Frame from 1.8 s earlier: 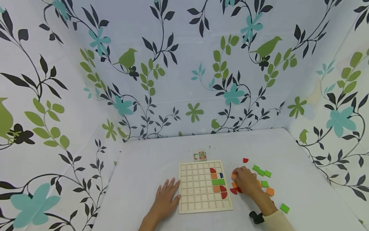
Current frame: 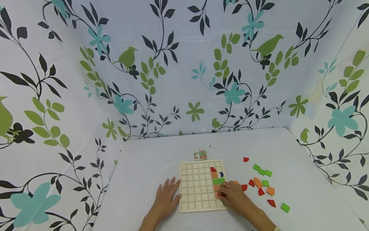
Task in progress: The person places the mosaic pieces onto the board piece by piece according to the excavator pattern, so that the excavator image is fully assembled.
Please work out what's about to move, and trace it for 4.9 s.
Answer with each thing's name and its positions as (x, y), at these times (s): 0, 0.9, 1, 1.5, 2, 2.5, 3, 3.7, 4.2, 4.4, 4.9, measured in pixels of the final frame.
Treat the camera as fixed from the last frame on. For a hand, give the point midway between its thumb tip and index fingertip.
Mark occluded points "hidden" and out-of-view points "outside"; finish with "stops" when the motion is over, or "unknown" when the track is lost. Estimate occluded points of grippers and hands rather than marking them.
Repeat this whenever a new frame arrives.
green square tile: (257, 167) (255, 166) (255, 166) (256, 166) (245, 167) (213, 167) (207, 170) stops
right hand: (214, 197) (244, 168) (248, 166) (251, 166) (240, 167) (209, 167) (202, 171) (203, 170) (227, 158) (239, 158) (232, 163)

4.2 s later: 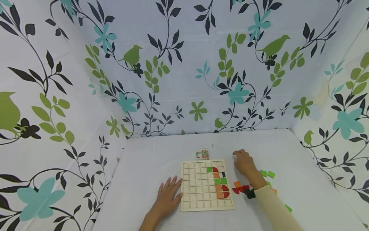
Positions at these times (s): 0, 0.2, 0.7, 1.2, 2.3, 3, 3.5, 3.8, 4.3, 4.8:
red quarter-circle tile: (248, 159) (247, 159) (242, 162) (237, 166) (222, 167) (210, 176) stops
green square tile: (264, 173) (264, 173) (264, 173) (264, 173) (264, 173) (264, 173) (264, 173) (264, 173) (257, 171) (251, 170)
right hand: (230, 158) (241, 159) (234, 164) (231, 166) (217, 167) (206, 177) (206, 177) (213, 175) (256, 172) (248, 168)

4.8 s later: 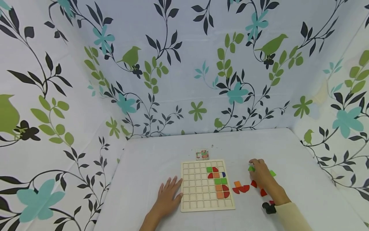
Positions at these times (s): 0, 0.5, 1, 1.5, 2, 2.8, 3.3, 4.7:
green square tile: (251, 169) (244, 168) (229, 170) (214, 178) (211, 181) stops
right hand: (248, 167) (239, 168) (225, 169) (210, 177) (207, 181) (209, 182) (239, 178) (253, 181)

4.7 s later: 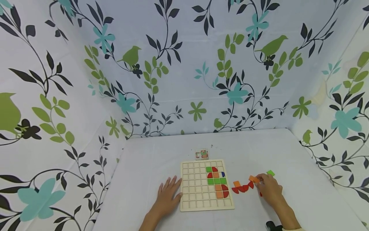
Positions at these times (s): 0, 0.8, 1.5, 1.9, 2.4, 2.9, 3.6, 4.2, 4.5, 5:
orange square tile: (257, 180) (231, 178) (211, 188) stops
orange square tile: (252, 178) (252, 178) (252, 178) (252, 178) (252, 178) (250, 178) (245, 175) (237, 176) (235, 176) (215, 192)
right hand: (253, 180) (226, 178) (208, 188) (207, 189) (212, 187) (245, 177) (240, 175) (233, 175) (230, 176) (210, 191)

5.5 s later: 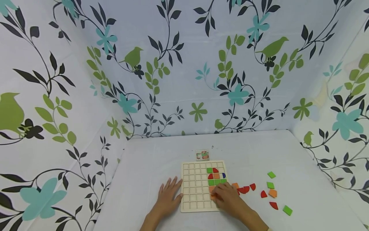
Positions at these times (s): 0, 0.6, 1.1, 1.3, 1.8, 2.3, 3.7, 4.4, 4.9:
red quarter-circle tile: hidden hidden (236, 190) (235, 188) (241, 183) (241, 183) (220, 163) (204, 171) (204, 171)
right hand: (208, 197) (215, 194) (231, 188) (229, 187) (234, 184) (236, 184) (216, 162) (200, 173) (204, 172)

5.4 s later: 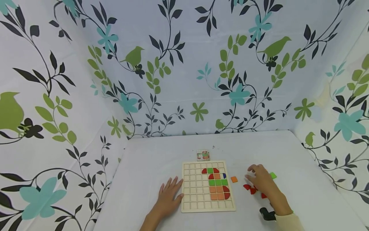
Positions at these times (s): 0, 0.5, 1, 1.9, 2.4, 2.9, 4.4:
green square tile: (273, 175) (268, 173) (262, 170) (235, 165) (212, 169) (205, 176) (205, 176)
right hand: (243, 174) (264, 171) (257, 170) (231, 166) (209, 169) (200, 177) (266, 185)

